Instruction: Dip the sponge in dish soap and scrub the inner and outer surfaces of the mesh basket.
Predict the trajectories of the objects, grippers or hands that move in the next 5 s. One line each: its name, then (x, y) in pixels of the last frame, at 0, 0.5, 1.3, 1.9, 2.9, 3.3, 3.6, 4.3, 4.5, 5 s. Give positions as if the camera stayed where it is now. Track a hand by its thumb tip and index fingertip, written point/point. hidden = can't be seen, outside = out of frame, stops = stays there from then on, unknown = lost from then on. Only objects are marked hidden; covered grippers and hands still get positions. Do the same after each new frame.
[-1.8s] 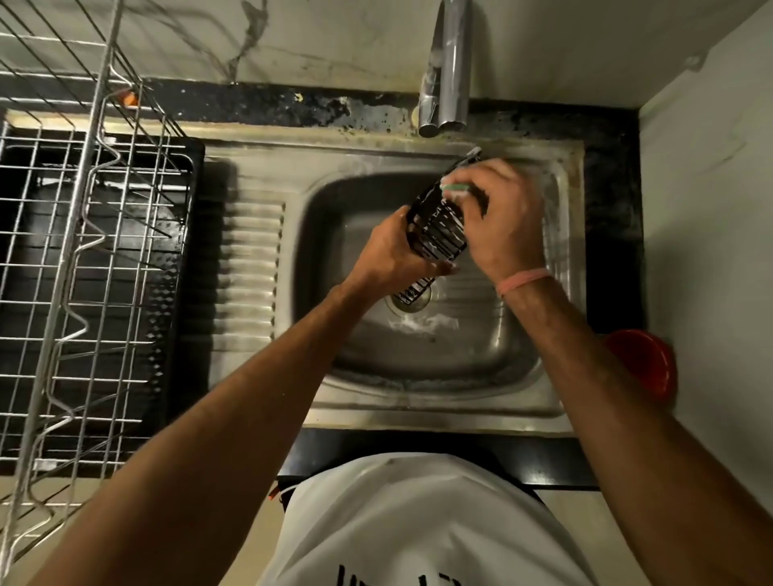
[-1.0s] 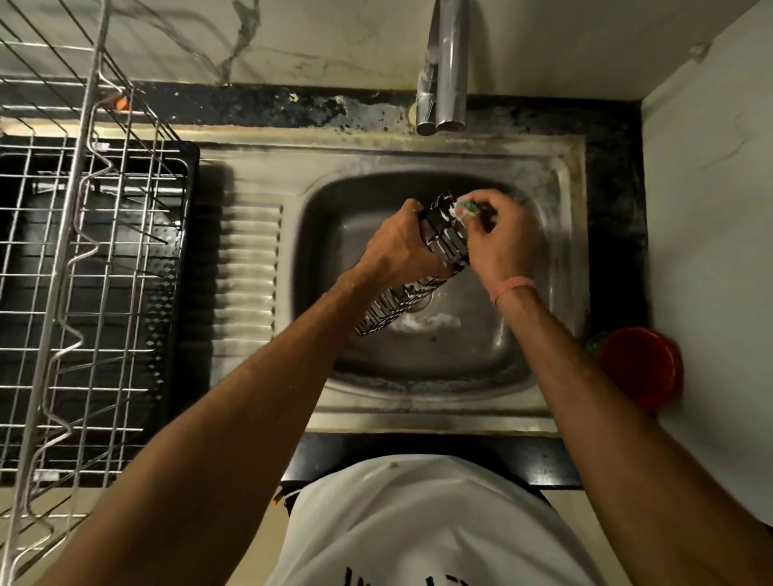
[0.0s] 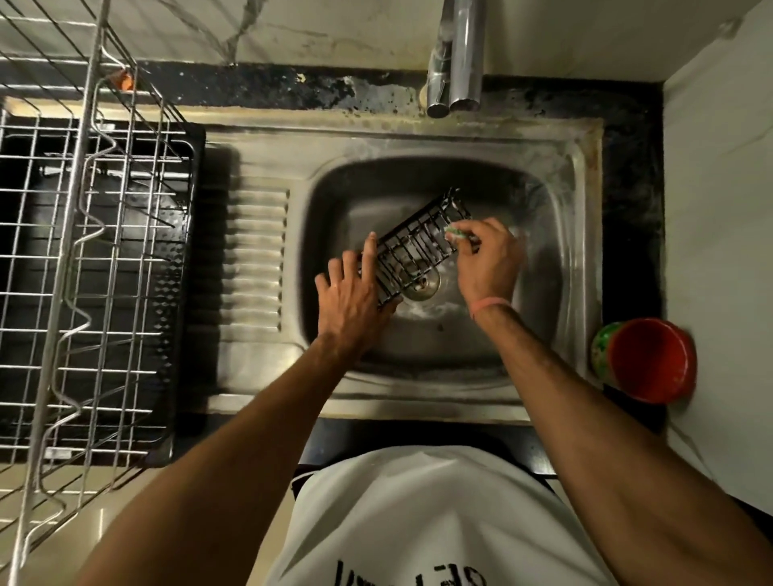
black wire mesh basket: (402, 255) (407, 253) (406, 254) (404, 255) (404, 255) (402, 255) (404, 253) (430, 249) (435, 242) (436, 245)
small green soapy sponge: (458, 234) (485, 223) (429, 229) (448, 197) (417, 224) (406, 227) (448, 200) (442, 228) (389, 264) (386, 282)
left hand: (399, 303)/(364, 239) (395, 306)/(364, 239) (396, 305)/(363, 240) (397, 304)/(363, 240) (397, 305)/(362, 243) (398, 304)/(363, 243) (400, 302)/(364, 239) (409, 305)/(388, 234) (408, 293)/(385, 231) (403, 297)/(369, 263)
right hand: (457, 239)/(453, 227) (492, 230)/(480, 216) (433, 232)/(428, 224) (454, 204)/(452, 191) (413, 226)/(412, 221) (406, 229)/(401, 227) (447, 205)/(442, 200) (447, 236)/(442, 227) (392, 271)/(386, 265) (390, 297)/(383, 281)

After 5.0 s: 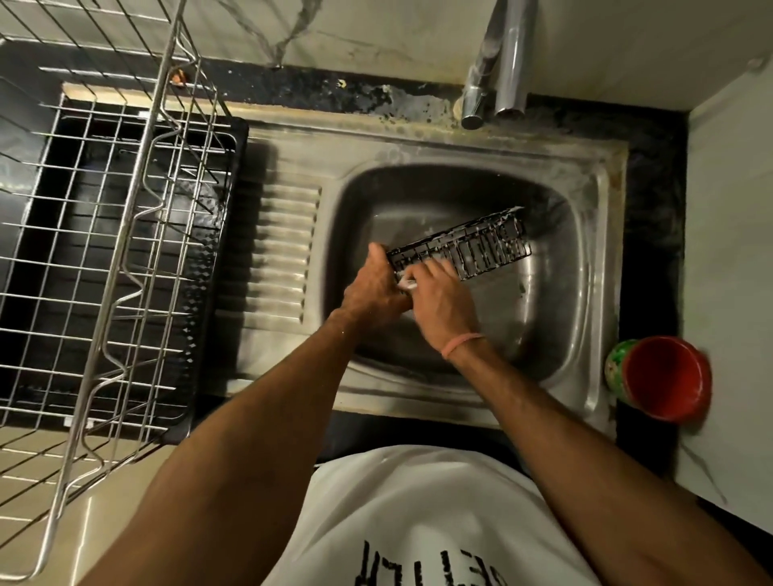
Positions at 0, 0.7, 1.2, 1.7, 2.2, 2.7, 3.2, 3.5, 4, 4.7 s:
black wire mesh basket: (459, 250) (457, 251) (457, 254) (456, 258) (464, 253) (460, 253) (465, 235) (448, 224) (461, 215) (473, 214)
small green soapy sponge: (408, 283) (511, 272) (437, 238) (487, 224) (411, 254) (391, 264) (431, 243) (447, 230) (531, 214) (505, 213)
left hand: (423, 298)/(392, 263) (419, 308)/(390, 256) (426, 309)/(392, 259) (426, 309)/(394, 263) (429, 307)/(397, 261) (421, 308)/(397, 270) (434, 282)/(403, 240) (448, 245)/(410, 196) (469, 253)/(445, 176) (478, 249)/(464, 173)
right hand: (411, 297)/(405, 281) (514, 284)/(508, 271) (445, 244)/(437, 237) (496, 232)/(492, 224) (409, 259)/(410, 249) (401, 273)/(391, 261) (425, 245)/(428, 238) (446, 236)/(448, 226) (520, 211)/(514, 214) (502, 215)/(503, 206)

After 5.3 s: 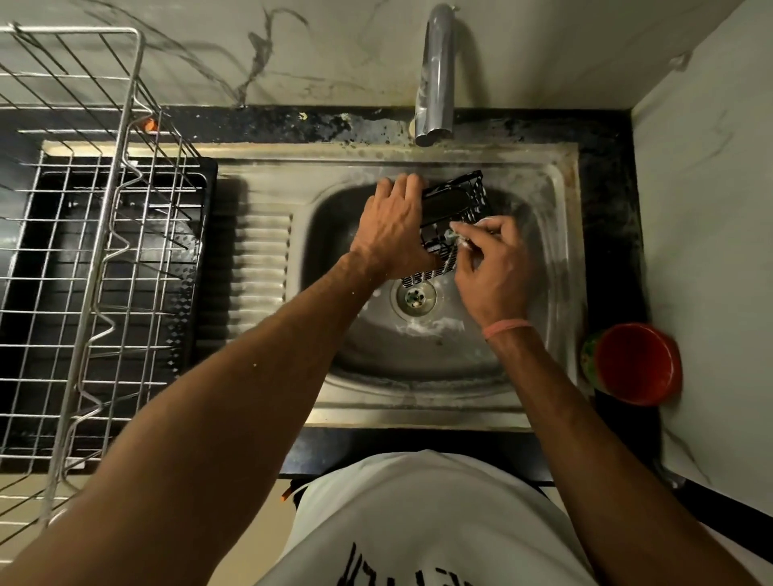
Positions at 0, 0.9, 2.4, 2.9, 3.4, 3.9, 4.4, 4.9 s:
small green soapy sponge: (459, 238) (458, 235) (499, 207) (488, 214) (456, 229) (443, 214) (464, 205) (432, 203)
left hand: (442, 259)/(417, 189) (426, 273)/(414, 200) (422, 278)/(410, 204) (421, 275)/(409, 204) (424, 272)/(410, 201) (428, 270)/(410, 196) (428, 268)/(413, 188) (422, 256)/(394, 204)
right hand: (464, 244)/(459, 222) (461, 235)/(457, 224) (493, 202)/(489, 205) (481, 215)/(484, 207) (452, 233)/(454, 222) (445, 217)/(446, 202) (463, 207)/(469, 193) (430, 203)/(433, 192)

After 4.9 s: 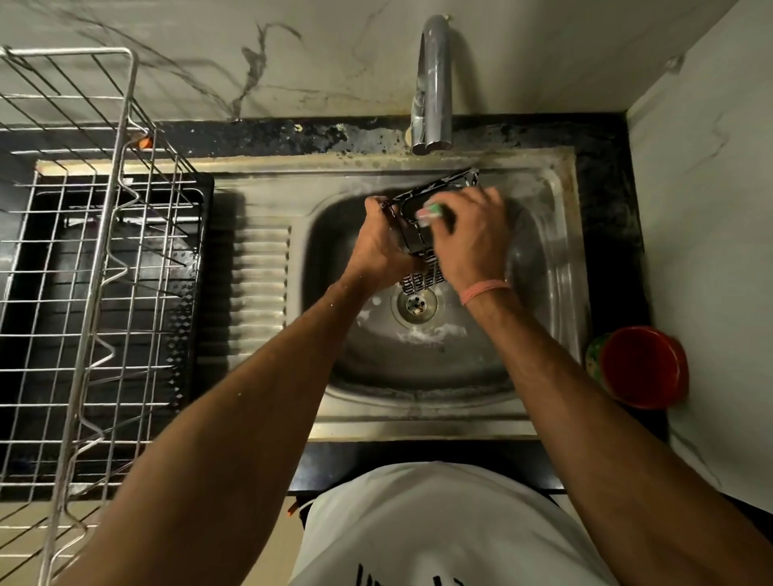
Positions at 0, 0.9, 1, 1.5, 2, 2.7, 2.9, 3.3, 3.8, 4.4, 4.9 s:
black wire mesh basket: (426, 228) (433, 240) (429, 243) (397, 268) (411, 271) (414, 273) stops
small green soapy sponge: (432, 213) (466, 252) (468, 253) (475, 275) (482, 275) (415, 255) (425, 251) (419, 244) (402, 241) (444, 239) (413, 247)
left hand: (424, 265)/(393, 213) (436, 263)/(385, 222) (435, 264)/(380, 226) (370, 268)/(344, 297) (384, 282)/(374, 295) (417, 296)/(360, 235) (425, 294)/(363, 234) stops
right hand: (430, 213)/(433, 201) (459, 257)/(457, 247) (458, 260)/(460, 250) (465, 274)/(468, 265) (474, 274)/(474, 269) (415, 254)/(413, 251) (427, 252)/(423, 247) (421, 248)/(417, 243) (406, 244)/(401, 239) (448, 245)/(444, 235) (420, 251)/(414, 242)

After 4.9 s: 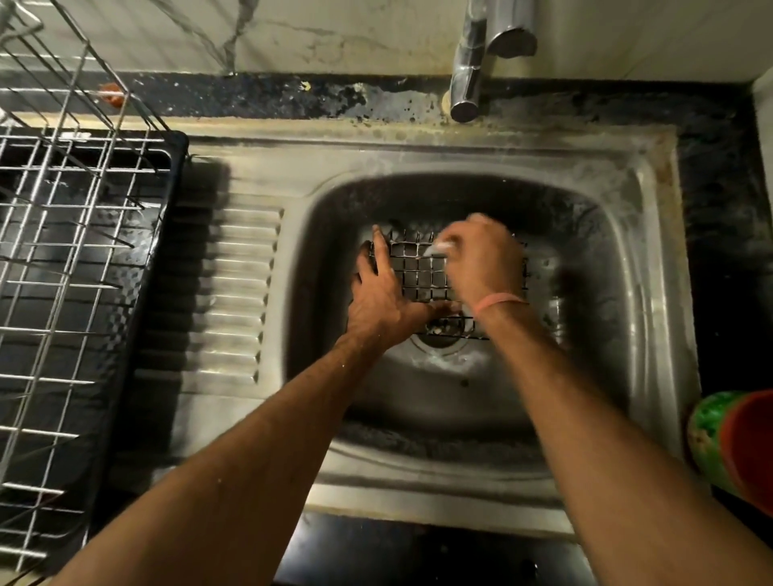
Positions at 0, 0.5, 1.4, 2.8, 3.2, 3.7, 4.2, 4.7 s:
small green soapy sponge: (441, 249) (402, 251) (482, 252) (380, 255) (452, 258) (490, 271) (503, 274) (487, 267)
left hand: (457, 309)/(376, 226) (433, 303)/(357, 242) (446, 302)/(367, 254) (435, 294)/(389, 251) (449, 297)/(376, 249) stops
right hand: (449, 254)/(442, 242) (410, 259)/(396, 242) (485, 258)/(480, 244) (388, 255)/(377, 245) (450, 262)/(450, 251) (500, 277)/(494, 265) (512, 281)/(504, 267) (492, 271)/(485, 258)

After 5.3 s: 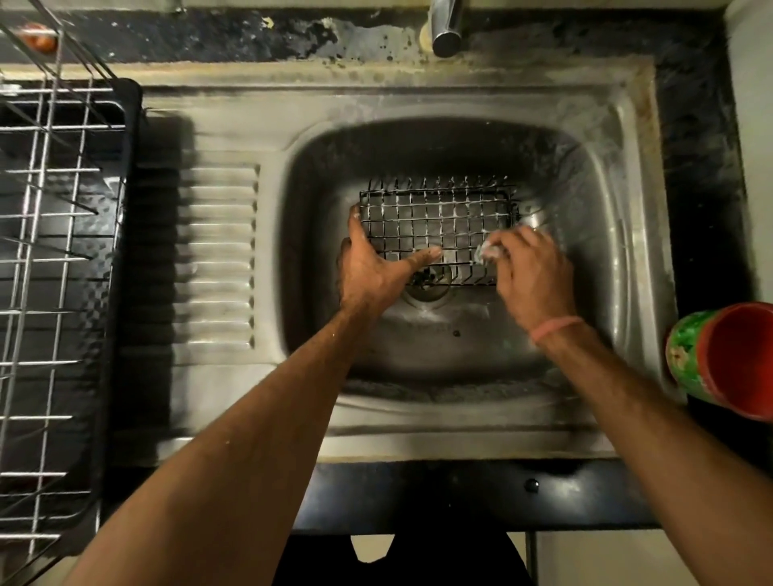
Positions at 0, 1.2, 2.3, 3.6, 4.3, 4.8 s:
small green soapy sponge: (490, 251) (409, 262) (389, 207) (384, 207) (370, 196) hidden
left hand: (447, 248)/(363, 204) (379, 220)/(359, 206) (379, 222)/(359, 209) (378, 224)/(376, 210) (378, 229)/(365, 213) (376, 231)/(363, 217)
right hand: (500, 254)/(494, 245) (418, 277)/(412, 249) (395, 212)/(392, 190) (387, 214)/(383, 196) (382, 195)/(369, 188) (370, 168)/(367, 164)

